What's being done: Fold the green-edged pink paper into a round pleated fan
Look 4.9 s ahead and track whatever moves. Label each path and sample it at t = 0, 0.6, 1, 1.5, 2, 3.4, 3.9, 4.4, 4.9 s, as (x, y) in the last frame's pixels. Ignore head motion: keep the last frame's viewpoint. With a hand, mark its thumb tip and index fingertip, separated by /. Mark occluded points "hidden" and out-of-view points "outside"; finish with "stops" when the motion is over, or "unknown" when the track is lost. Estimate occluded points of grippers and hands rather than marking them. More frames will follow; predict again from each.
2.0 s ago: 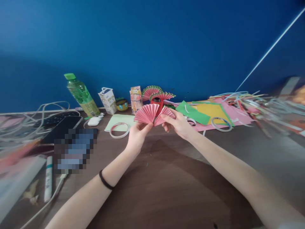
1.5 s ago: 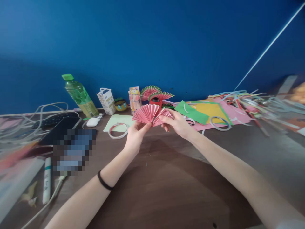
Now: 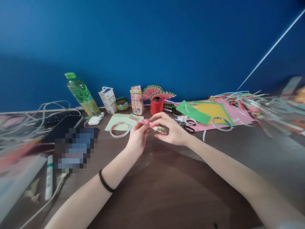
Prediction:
green-edged pink pleated paper fan: (147, 122) (152, 113) (154, 113) (155, 113) (155, 112) (158, 116) (157, 115) (160, 118) (161, 121)
left hand: (150, 123)/(148, 122) (154, 121)/(154, 120) (156, 121)/(156, 121) (157, 123)/(158, 123) (156, 122)/(157, 123) (158, 127)/(159, 125) (158, 125)/(159, 124) (161, 130)/(164, 128) (160, 135)/(165, 135)
right hand: (156, 136)/(151, 129) (159, 121)/(159, 120) (161, 122)/(161, 121) (162, 119)/(161, 115) (165, 113)/(161, 111) (164, 115)/(156, 107) (165, 119)/(159, 105) (164, 121)/(162, 110) (166, 125)/(167, 120)

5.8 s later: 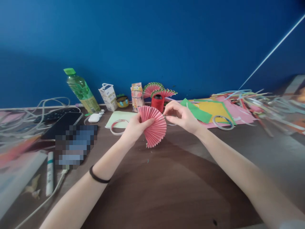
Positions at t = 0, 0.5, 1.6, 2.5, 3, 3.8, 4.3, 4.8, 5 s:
green-edged pink pleated paper fan: (155, 125) (153, 128) (155, 130) (158, 132) (158, 131) (158, 132) (159, 133) (160, 135) (160, 136)
left hand: (155, 119)/(152, 117) (157, 121)/(154, 120) (155, 125)/(153, 127) (158, 126)/(157, 125) (157, 124)/(157, 123) (159, 125)/(157, 124) (160, 127)/(157, 127) stops
right hand: (167, 117)/(165, 116) (163, 122)/(161, 124) (163, 124)/(161, 127) (160, 127)/(159, 129) (160, 126)/(160, 130) (160, 126)/(160, 130) (159, 128)/(159, 130) stops

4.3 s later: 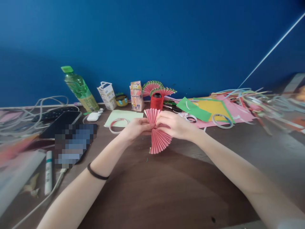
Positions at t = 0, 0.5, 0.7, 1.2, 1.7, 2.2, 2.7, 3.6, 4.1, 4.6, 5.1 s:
green-edged pink pleated paper fan: (158, 132) (159, 134) (159, 135) (160, 137) (161, 140) (155, 119) (153, 116) (157, 119) (151, 109) (158, 117) (158, 117)
left hand: (159, 126)/(156, 126) (159, 127)/(157, 127) (158, 127)/(157, 127) (159, 129)/(156, 130) (159, 131)/(157, 132) (150, 123)/(151, 117) (149, 117)/(150, 115) (152, 119)/(152, 118) (144, 114)/(146, 114) (154, 125)/(159, 127) (158, 128)/(160, 129)
right hand: (158, 127)/(158, 129) (157, 128)/(157, 130) (159, 128)/(157, 131) (158, 128)/(158, 132) (159, 130)/(158, 133) (162, 114)/(160, 106) (158, 121)/(157, 118) (163, 110)/(159, 111) (153, 124)/(154, 126) (157, 127)/(158, 124) (156, 128)/(158, 125)

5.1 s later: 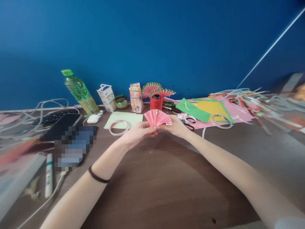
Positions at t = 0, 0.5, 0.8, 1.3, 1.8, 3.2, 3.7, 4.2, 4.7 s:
green-edged pink pleated paper fan: (157, 118) (158, 122) (160, 123) (157, 121) (156, 122) (158, 125) (150, 115) (145, 114) (148, 117)
left hand: (158, 129)/(160, 130) (160, 135)/(162, 133) (161, 135)/(162, 131) (161, 132)/(163, 129) (163, 133)/(164, 130) (163, 135)/(165, 131) (151, 123)/(151, 119) (143, 119)/(143, 119) (137, 122)/(138, 118)
right hand: (155, 130)/(157, 127) (155, 133)/(156, 126) (155, 135)/(157, 129) (160, 132)/(150, 122) (162, 123)/(152, 119) (157, 120)/(155, 120) (159, 120)/(155, 111) (157, 126)/(157, 114) (161, 120)/(160, 115)

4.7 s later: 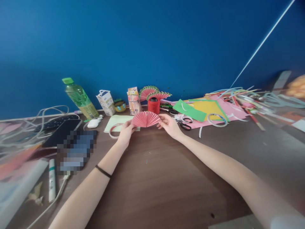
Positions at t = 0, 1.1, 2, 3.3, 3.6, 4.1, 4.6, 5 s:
green-edged pink pleated paper fan: (146, 119) (146, 138) (147, 138) (151, 133) (150, 125) (123, 114) (134, 120) (136, 125)
yellow square paper sheet: (207, 107) (207, 107) (205, 109) (153, 114) (158, 108) (147, 124) (144, 146) (148, 143)
left hand: (136, 124)/(136, 121) (145, 130)/(146, 129) (145, 130)/(145, 130) (148, 140)/(152, 130) (145, 128)/(146, 127) (118, 112)/(120, 114) (131, 121)/(133, 119) (133, 122)/(134, 121)
right hand: (158, 122)/(157, 117) (170, 115)/(166, 116) (211, 113)/(217, 112) (168, 122)/(161, 120) (174, 115)/(168, 113) (168, 125)/(158, 122) (154, 157)/(154, 157) (154, 154)/(156, 155)

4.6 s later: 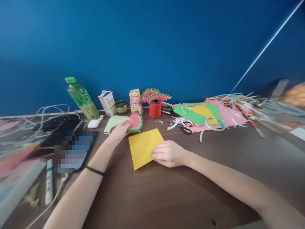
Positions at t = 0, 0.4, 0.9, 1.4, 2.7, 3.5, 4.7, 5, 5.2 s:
yellow square paper sheet: (146, 148) (150, 146) (153, 146) (160, 142) (159, 136) stops
left hand: (132, 122)/(134, 121) (135, 124)/(135, 122) (149, 162)/(145, 162) (155, 151)/(153, 154) (150, 145)/(149, 147) (150, 147)/(145, 149) (149, 151)/(145, 150) (150, 151)/(144, 150) (149, 150)/(142, 150)
right hand: (155, 160)/(155, 160) (156, 157)/(157, 158) (163, 163)/(164, 158) (170, 157)/(174, 153) (175, 125)/(170, 122) (166, 146)/(169, 146) (166, 147)/(171, 147) (165, 147)/(172, 146) (165, 148)/(175, 146)

